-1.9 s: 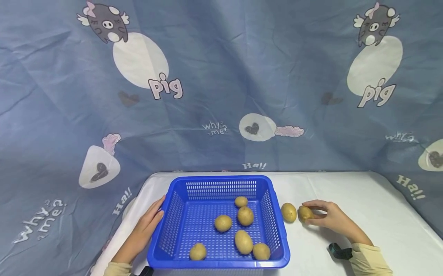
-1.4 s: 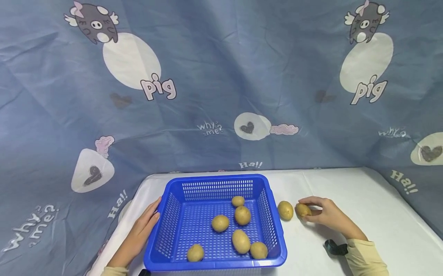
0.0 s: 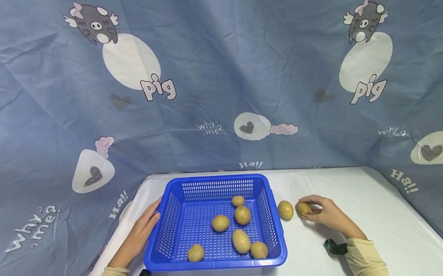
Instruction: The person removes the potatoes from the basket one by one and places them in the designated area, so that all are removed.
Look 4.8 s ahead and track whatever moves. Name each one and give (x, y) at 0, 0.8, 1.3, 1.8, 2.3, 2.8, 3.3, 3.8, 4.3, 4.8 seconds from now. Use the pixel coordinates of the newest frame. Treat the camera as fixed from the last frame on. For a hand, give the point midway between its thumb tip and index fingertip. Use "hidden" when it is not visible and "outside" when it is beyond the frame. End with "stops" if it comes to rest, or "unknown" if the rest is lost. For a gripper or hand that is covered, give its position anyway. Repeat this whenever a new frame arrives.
right hand: (296, 210) (298, 205) (300, 199) (284, 195) (262, 195) (242, 199) (228, 204) (220, 211) (218, 216) (212, 220)

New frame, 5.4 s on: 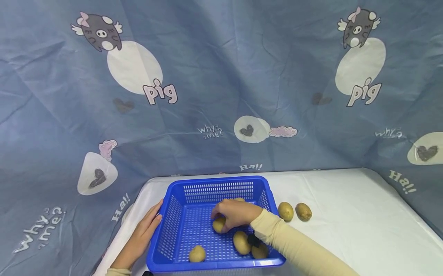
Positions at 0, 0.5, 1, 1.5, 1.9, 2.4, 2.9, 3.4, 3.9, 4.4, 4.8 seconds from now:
oval yellow potato: (220, 224) (220, 224) (221, 224) (220, 223) (217, 219) (217, 208) (220, 201) (226, 198) (237, 198) (240, 199) (253, 196)
right hand: (212, 227) (213, 228) (214, 228) (213, 227) (210, 221) (211, 210) (213, 202) (220, 198) (231, 199) (236, 200) (248, 197)

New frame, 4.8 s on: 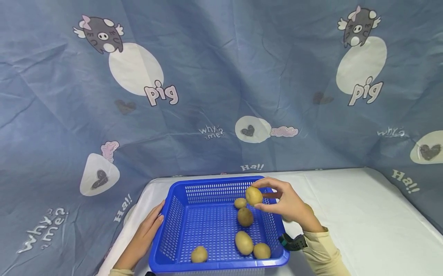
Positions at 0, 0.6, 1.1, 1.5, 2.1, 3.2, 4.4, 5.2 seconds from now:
oval yellow potato: (254, 196) (267, 196) (276, 198) (284, 198) (298, 200) (323, 204) (324, 209) (327, 209)
right hand: (249, 197) (262, 196) (272, 198) (279, 198) (292, 199) (317, 203) (316, 208) (319, 208)

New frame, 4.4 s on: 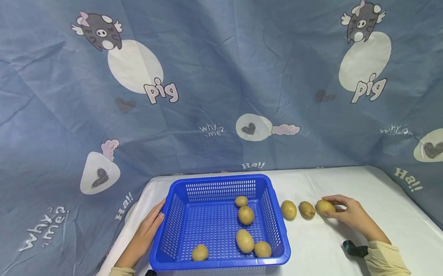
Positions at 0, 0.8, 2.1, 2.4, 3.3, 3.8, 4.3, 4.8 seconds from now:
right hand: (317, 206) (320, 206) (318, 196) (308, 195) (276, 194) (260, 194) (239, 202) (217, 220)

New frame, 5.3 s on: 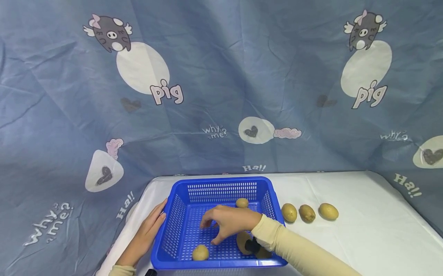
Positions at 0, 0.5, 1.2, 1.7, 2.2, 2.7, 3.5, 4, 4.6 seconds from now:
round yellow potato: (201, 254) (201, 254) (200, 253) (200, 254) (200, 253) (200, 253) (200, 240) (200, 229) (204, 210)
right hand: (202, 237) (199, 249) (196, 254) (196, 255) (196, 256) (195, 255) (195, 242) (196, 231) (199, 212)

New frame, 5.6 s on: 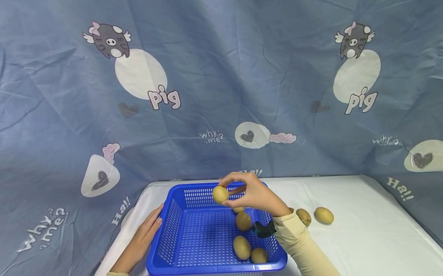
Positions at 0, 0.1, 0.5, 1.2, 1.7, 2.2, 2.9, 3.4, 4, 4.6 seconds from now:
round yellow potato: (221, 195) (224, 193) (240, 188) (269, 192) (285, 194) (306, 197) (329, 203) (343, 212) (344, 217) (344, 217)
right hand: (216, 196) (219, 194) (237, 188) (266, 192) (282, 194) (302, 197) (326, 202) (339, 211) stops

